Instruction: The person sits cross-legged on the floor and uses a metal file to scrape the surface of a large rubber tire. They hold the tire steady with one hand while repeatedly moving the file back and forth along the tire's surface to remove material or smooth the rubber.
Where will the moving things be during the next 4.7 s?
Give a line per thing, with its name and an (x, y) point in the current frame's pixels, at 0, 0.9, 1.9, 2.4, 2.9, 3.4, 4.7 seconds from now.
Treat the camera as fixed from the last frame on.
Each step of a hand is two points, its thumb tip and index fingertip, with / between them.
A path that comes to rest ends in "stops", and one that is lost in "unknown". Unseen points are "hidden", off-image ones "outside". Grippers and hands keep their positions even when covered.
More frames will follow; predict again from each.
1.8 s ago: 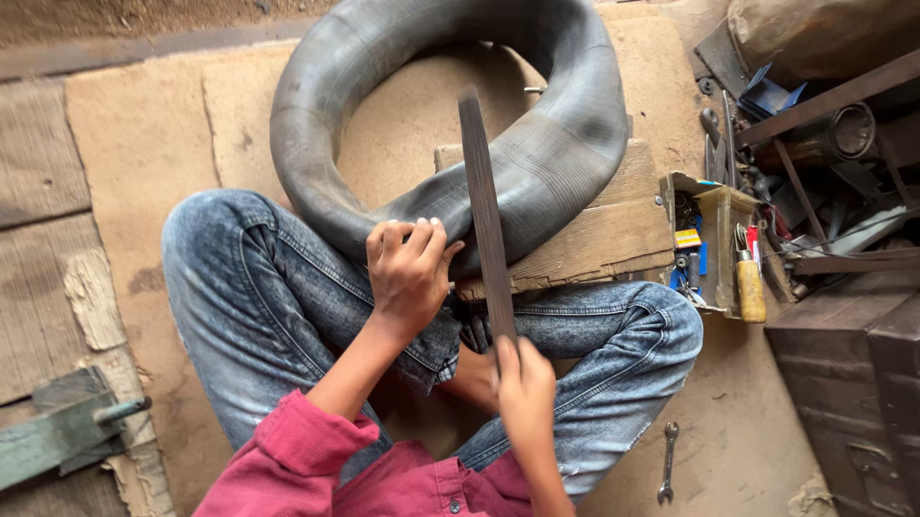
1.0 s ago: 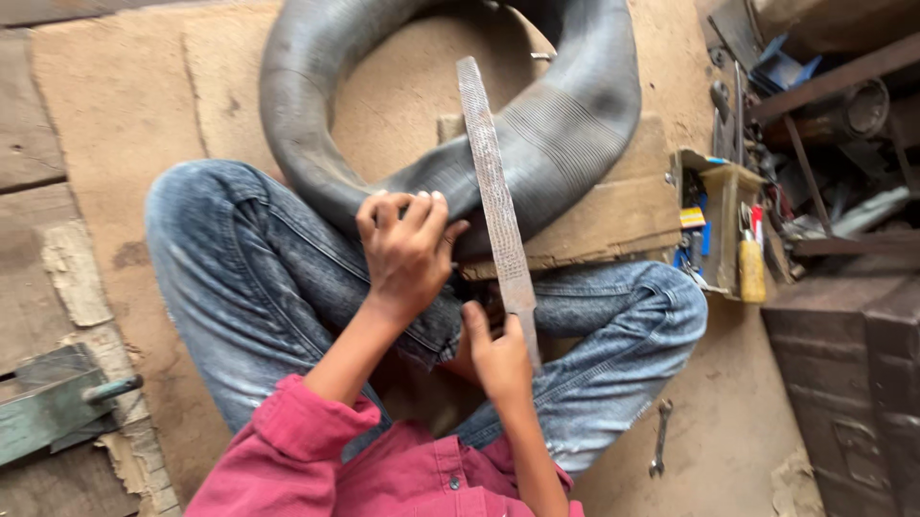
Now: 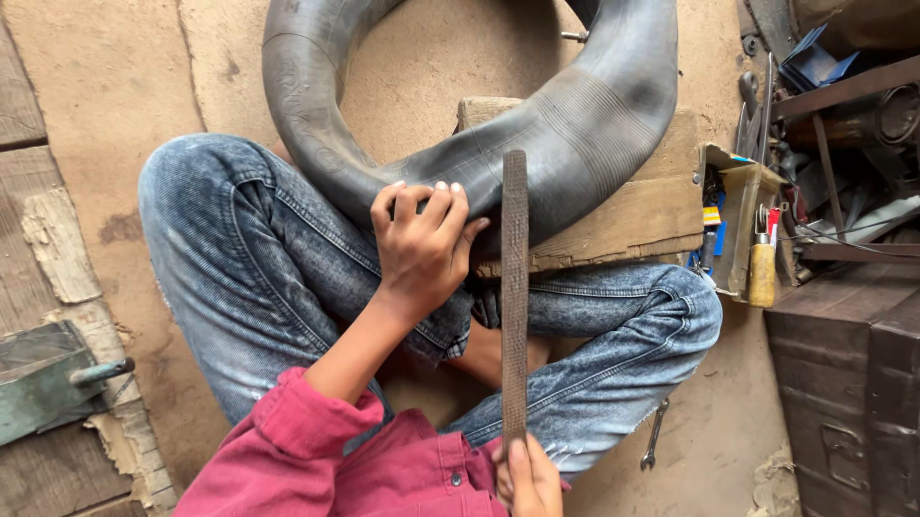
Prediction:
long flat metal file: (515, 313) (504, 207) (504, 178) (499, 154) (499, 274) (500, 281) (512, 251)
left hand: (479, 220)/(460, 188) (481, 222)/(462, 206) (482, 221)/(461, 204) (478, 217)/(461, 205) (477, 221)/(464, 206) (480, 201)/(460, 178) (482, 215)/(464, 198)
right hand: (517, 438)/(499, 448) (520, 350)/(511, 383) (515, 328)/(503, 352) (512, 293)/(494, 319) (509, 419)/(493, 429) (508, 401)/(489, 408) (510, 368)/(527, 321)

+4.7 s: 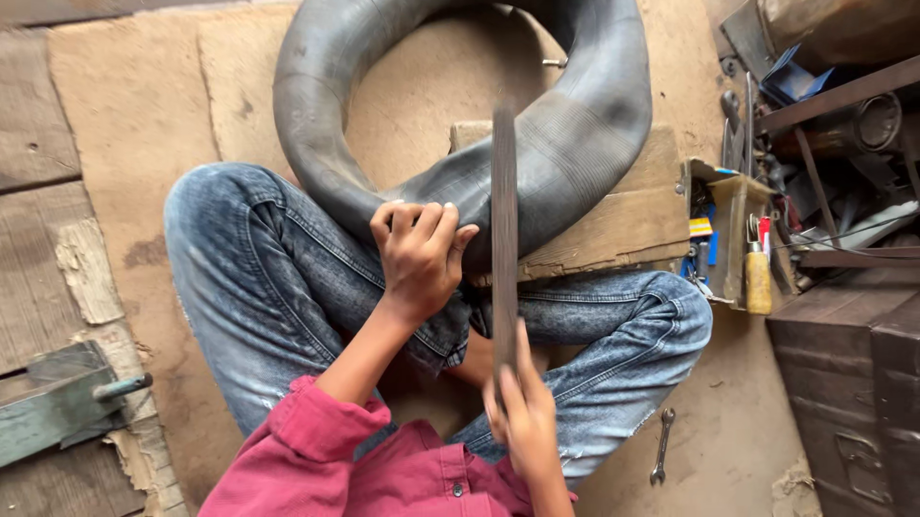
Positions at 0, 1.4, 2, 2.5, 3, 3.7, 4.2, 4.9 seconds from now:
long flat metal file: (505, 261) (538, 155) (506, 174) (502, 329) (536, 222) (507, 177) (487, 197) (486, 201)
left hand: (474, 226)/(456, 210) (475, 231)/(457, 229) (479, 240)/(462, 239) (470, 236)/(452, 245) (471, 239)/(457, 241) (474, 243)/(457, 243) (486, 252)/(469, 253) (486, 248)/(471, 251)
right hand: (505, 376)/(521, 329) (518, 257)/(536, 221) (498, 298)/(512, 259) (506, 431)/(522, 386) (530, 333)/(545, 293) (514, 301)/(523, 257) (524, 312)/(529, 263) (516, 313)/(525, 265)

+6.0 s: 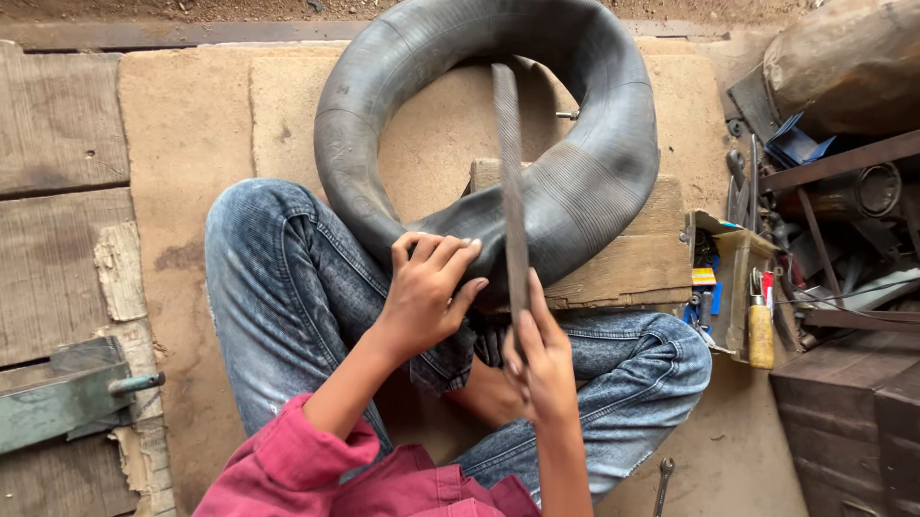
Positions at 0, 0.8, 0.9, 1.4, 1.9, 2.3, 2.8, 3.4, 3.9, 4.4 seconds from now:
long flat metal file: (513, 215) (507, 324) (508, 319) (495, 194) (512, 153) (501, 302) (508, 289) (510, 245) (513, 193) (489, 222)
left hand: (482, 282)/(478, 245) (453, 266)/(458, 245) (456, 266)/(461, 253) (461, 269)/(466, 257) (465, 271)/(468, 258) (459, 272)/(464, 258) (461, 278)/(464, 259) (462, 282)/(465, 264) (464, 290)/(468, 268) (467, 290)/(470, 267)
right hand: (524, 314)/(530, 273) (524, 440)/(544, 394) (525, 436)/(543, 390) (510, 336)/(527, 291) (503, 283)/(524, 242) (518, 419)/(533, 372) (515, 402)/(532, 356) (511, 376)/(531, 332) (510, 297)/(521, 259) (501, 343)/(517, 301)

